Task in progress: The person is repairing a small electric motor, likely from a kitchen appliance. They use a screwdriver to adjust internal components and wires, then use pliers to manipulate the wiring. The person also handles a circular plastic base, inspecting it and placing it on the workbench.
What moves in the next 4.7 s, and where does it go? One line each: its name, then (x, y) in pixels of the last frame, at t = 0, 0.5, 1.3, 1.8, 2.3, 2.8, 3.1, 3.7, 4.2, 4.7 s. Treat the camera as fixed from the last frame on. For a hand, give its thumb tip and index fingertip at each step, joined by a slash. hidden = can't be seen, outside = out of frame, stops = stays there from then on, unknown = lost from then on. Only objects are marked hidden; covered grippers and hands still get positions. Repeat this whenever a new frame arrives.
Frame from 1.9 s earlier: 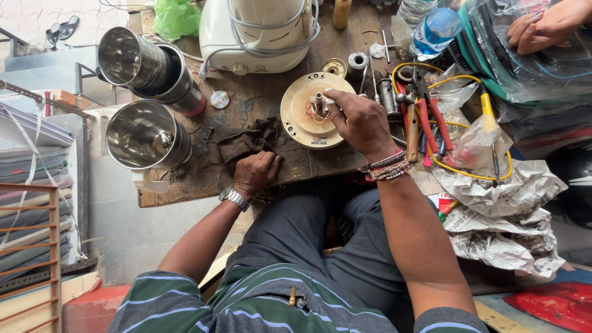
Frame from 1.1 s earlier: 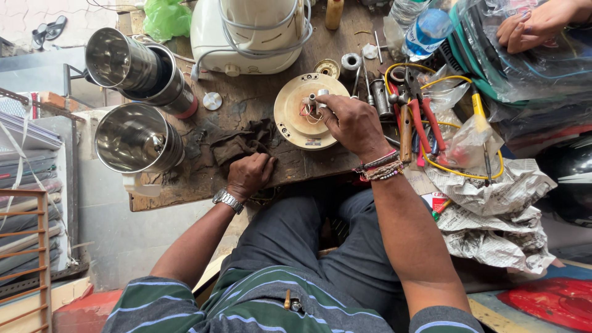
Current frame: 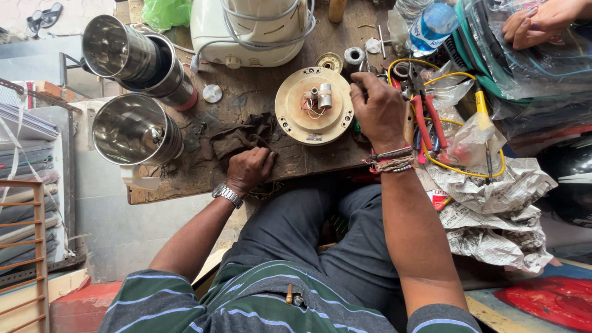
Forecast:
left hand: (274, 154)/(263, 160) (276, 154)/(268, 157) (314, 126)/(309, 105) (316, 119)/(320, 116) (320, 97)/(351, 91) (321, 100)/(316, 80) (331, 90)/(309, 71) (318, 91)/(311, 78) (328, 80)/(311, 88) (332, 87)/(315, 90)
right hand: (351, 86)/(354, 76) (348, 99)/(352, 90) (339, 110)/(343, 100) (324, 117)/(326, 111) (354, 99)/(359, 92) (362, 96)/(370, 90) (366, 94)/(374, 90) stops

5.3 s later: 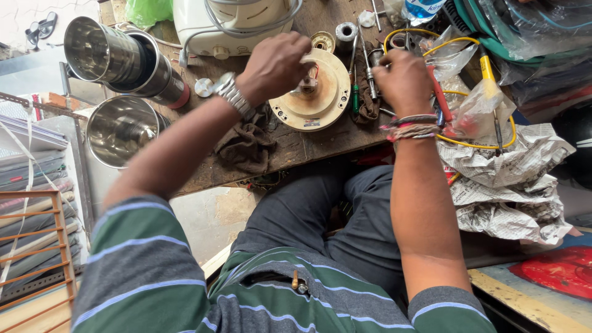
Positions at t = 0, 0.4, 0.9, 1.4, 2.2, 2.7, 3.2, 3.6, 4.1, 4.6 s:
red-handled pliers: (438, 93) (418, 81) (382, 61) (370, 95) (372, 75) (369, 74) stops
left hand: (312, 64)/(301, 57) (271, 105)/(261, 92) (273, 107)/(265, 87) (276, 109)/(268, 89) (270, 106)/(263, 87) (272, 88)/(259, 75) (304, 79)/(320, 52) (296, 73)/(303, 61) (308, 65)/(288, 66) (311, 65)/(291, 64)
right hand: (376, 70)/(384, 63) (412, 99)/(442, 76) (377, 68)/(395, 56) (353, 99)/(364, 94) (367, 104)/(394, 69) (370, 86)/(375, 68) (360, 93)/(369, 70) (359, 90)/(370, 66) (358, 89)/(370, 70) (357, 89)/(368, 73)

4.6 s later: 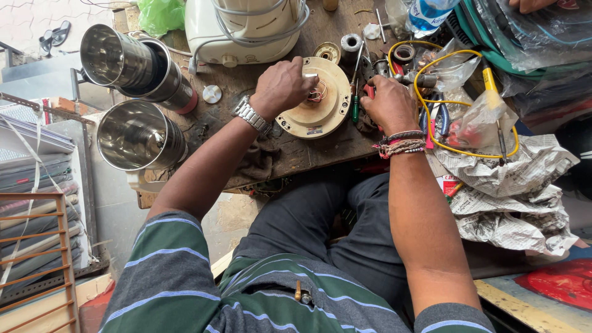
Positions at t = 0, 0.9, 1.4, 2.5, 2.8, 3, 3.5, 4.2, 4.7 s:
red-handled pliers: (371, 86) (371, 87) (371, 87) (370, 87) (370, 87) (375, 99) (383, 93) stops
left hand: (318, 77)/(298, 75) (305, 71)/(316, 61) (325, 77)/(301, 71) (311, 82)/(309, 70) (284, 82)/(277, 65) (266, 125)/(255, 106) (269, 138)/(251, 116) stops
right hand: (362, 100)/(373, 85) (363, 99)/(372, 86) (362, 98)/(371, 87) (362, 99)/(372, 88) (362, 97)/(372, 83) (376, 81)/(383, 67) (438, 105)/(444, 92) (404, 136)/(408, 122) (400, 126)/(406, 111)

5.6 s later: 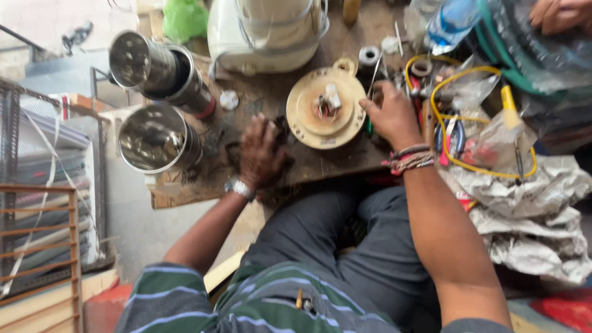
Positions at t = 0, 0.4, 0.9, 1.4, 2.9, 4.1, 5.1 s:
round cream fan motor: (326, 108) (321, 112) (325, 114) (309, 114) (313, 107) (334, 104) (336, 105)
small round cream and gold cap: (344, 67) (344, 67) (344, 67) (344, 67) (349, 86) (355, 100) (356, 100)
left hand: (284, 151)/(270, 123) (322, 148)/(307, 112) (328, 148)/(312, 113) (293, 97)/(287, 107) (320, 93)/(289, 85) (345, 72)/(328, 56) (348, 74)/(332, 54)
right hand: (362, 106)/(377, 88) (348, 100)/(360, 95) (360, 92)/(359, 87) (326, 122)/(327, 99) (349, 95)/(361, 74) (360, 106)/(356, 97) (359, 108)/(359, 95)

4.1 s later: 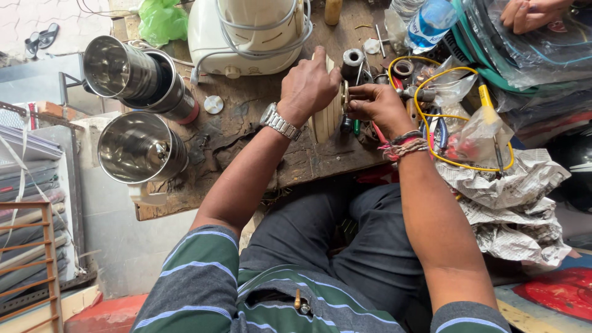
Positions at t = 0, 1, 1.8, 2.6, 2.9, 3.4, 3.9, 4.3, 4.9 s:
round cream fan motor: (326, 102) (328, 102) (329, 102) (329, 100) (328, 100) (328, 99) (326, 99) (322, 99) (319, 87)
left hand: (335, 68)/(317, 51) (338, 70)/(321, 49) (340, 70)/(323, 49) (339, 70)/(324, 56) (337, 68)/(323, 54) (340, 67)/(325, 46) (336, 67)/(326, 51) (334, 63)/(323, 46) (334, 50)/(330, 34)
right hand: (351, 103)/(346, 93) (350, 104)/(349, 91) (356, 85)/(357, 100) (354, 69)/(353, 70) (346, 93)/(351, 86) (350, 84)/(353, 91) (350, 80)/(351, 102) (343, 79)/(349, 86) (336, 103)/(347, 69)

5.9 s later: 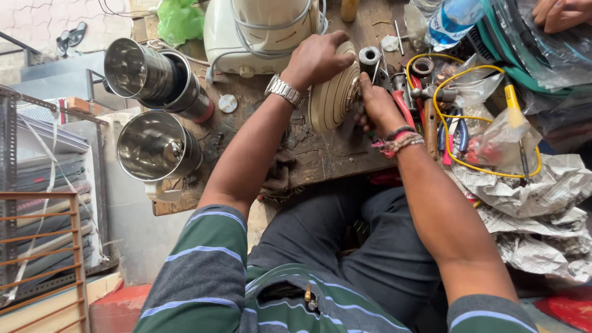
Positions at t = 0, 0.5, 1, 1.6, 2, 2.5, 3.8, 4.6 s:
left hand: (349, 56)/(344, 38) (346, 62)/(344, 42) (349, 59)/(345, 37) (344, 64)/(341, 40) (350, 69)/(352, 45) (357, 67)/(349, 49) (348, 55)/(343, 38) (356, 56)/(343, 43)
right hand: (361, 86)/(371, 90) (345, 97)/(360, 78) (340, 104)/(356, 65) (335, 111)/(354, 68) (345, 90)/(362, 86) (366, 81)/(369, 94) (348, 97)/(360, 77) (367, 75)/(368, 81)

